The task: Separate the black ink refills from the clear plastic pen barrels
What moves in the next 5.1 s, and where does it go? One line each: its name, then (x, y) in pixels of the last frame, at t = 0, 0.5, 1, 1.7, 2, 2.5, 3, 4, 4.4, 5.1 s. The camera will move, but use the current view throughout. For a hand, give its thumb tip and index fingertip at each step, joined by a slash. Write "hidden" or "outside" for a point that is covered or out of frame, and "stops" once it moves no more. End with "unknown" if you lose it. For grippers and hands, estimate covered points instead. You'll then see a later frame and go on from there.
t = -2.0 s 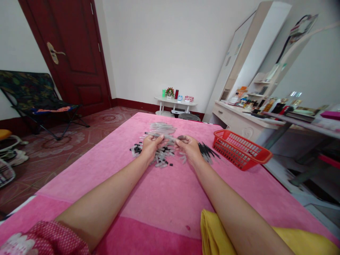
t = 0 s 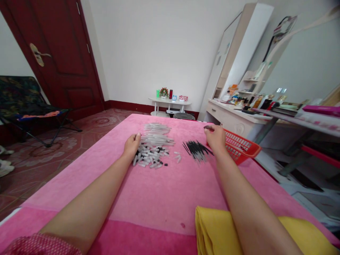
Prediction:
clear pen barrel: hidden hidden hidden hidden hidden (147, 136) (149, 137) (162, 140) (146, 132) (158, 140)
black ink refill: hidden hidden hidden hidden hidden hidden (186, 144) (173, 140) (151, 126) hidden
left hand: (140, 133)/(142, 136) (145, 136)/(145, 136) (138, 136)/(141, 134) (161, 137)/(161, 136) (170, 143)/(169, 142) (150, 130)/(150, 133) (152, 131)/(153, 133) (165, 139)/(164, 139) (145, 132)/(144, 130) (160, 136)/(160, 137)
right hand: (206, 130)/(205, 128) (178, 144)/(175, 143) (173, 148)/(170, 142) (174, 146)/(172, 145) (173, 144)/(172, 144) (185, 148)/(187, 146) (188, 145)/(188, 146) (174, 142)/(173, 141) (166, 148)/(164, 148) (173, 144)/(173, 143)

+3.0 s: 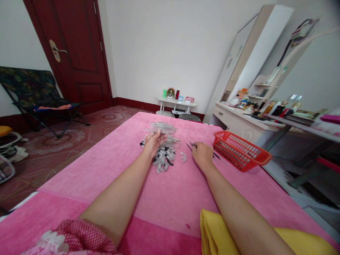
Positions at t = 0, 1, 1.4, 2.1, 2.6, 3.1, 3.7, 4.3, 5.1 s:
clear pen barrel: (157, 135) (170, 140) (154, 131) (166, 139) (171, 139) stops
black ink refill: (192, 145) (180, 141) (159, 125) hidden hidden hidden hidden hidden hidden
left hand: (161, 130)/(161, 132) (173, 138)/(172, 138) (153, 130)/(153, 129) (168, 136)/(168, 136) (172, 138)/(171, 138) stops
right hand: (195, 147)/(195, 148) (181, 142)/(180, 142) (174, 148)/(172, 148) (181, 144)/(180, 143) (182, 142)/(181, 141) (182, 142)/(181, 140) (181, 141)/(181, 143) (180, 142)/(181, 146) (180, 142)/(181, 145)

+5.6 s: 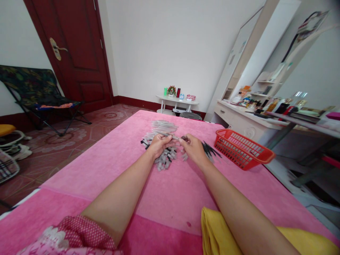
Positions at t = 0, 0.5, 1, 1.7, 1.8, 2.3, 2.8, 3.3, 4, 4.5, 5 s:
clear pen barrel: (172, 138) (167, 128) (171, 132) (178, 138) (179, 138) (183, 140) (183, 138) (183, 139) (184, 141) (186, 144) hidden
left hand: (173, 137)/(172, 136) (167, 129)/(170, 127) (169, 135)/(171, 130) (177, 140)/(180, 137) (177, 141)/(181, 138) (178, 143)/(182, 139) (178, 142)/(181, 139) (178, 141)/(181, 144) (178, 141)/(182, 139) (184, 146)/(188, 143) (168, 138)/(172, 136)
right hand: (181, 140)/(181, 143) (183, 147)/(182, 148) (185, 149)/(182, 146) (193, 141)/(189, 138) (195, 137)/(194, 136) (196, 135)/(195, 134) (197, 134)/(196, 133) (193, 136)/(192, 141) (193, 135)/(193, 143) (190, 146)/(187, 145) (240, 135)/(242, 133)

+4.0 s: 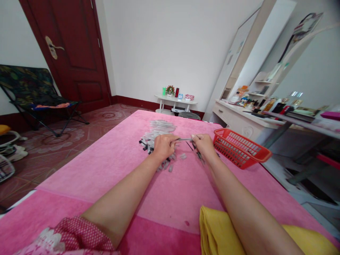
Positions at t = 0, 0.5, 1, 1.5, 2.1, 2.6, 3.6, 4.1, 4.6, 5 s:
clear pen barrel: hidden hidden hidden hidden (172, 139) (176, 140) (171, 137) (175, 140) (162, 132) (163, 133)
black ink refill: hidden hidden hidden hidden hidden (194, 140) (192, 136) (186, 139) hidden hidden
left hand: (177, 141)/(181, 138) (182, 146)/(186, 143) (167, 138)/(171, 136) (169, 144)/(172, 143) (170, 142)/(173, 138) (170, 142)/(178, 138) (167, 140)/(172, 136) (171, 142)/(178, 140) (164, 133)/(168, 131) (165, 134)/(168, 132)
right hand: (192, 135)/(191, 143) (188, 145)/(185, 145) (237, 135)/(239, 132) (184, 151)/(177, 145) (189, 144)/(186, 144) (191, 141)/(191, 140) (202, 138)/(198, 137) (197, 139)/(193, 139) (191, 139)/(187, 138) (172, 161)/(167, 155)

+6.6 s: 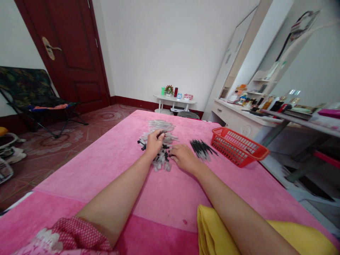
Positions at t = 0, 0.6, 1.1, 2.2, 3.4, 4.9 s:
clear pen barrel: (162, 132) (165, 134) (165, 134) (168, 135) (172, 136) (172, 137)
left hand: (164, 135)/(167, 132) (166, 136)/(169, 134) (166, 137)/(170, 135) (168, 139)/(171, 136) (169, 140)/(173, 136) (170, 141)/(174, 138)
right hand: (172, 157)/(170, 157) (177, 146)/(176, 146) (182, 145)/(179, 144) (176, 150)/(173, 149) (176, 152)/(173, 152) (175, 152)/(173, 152)

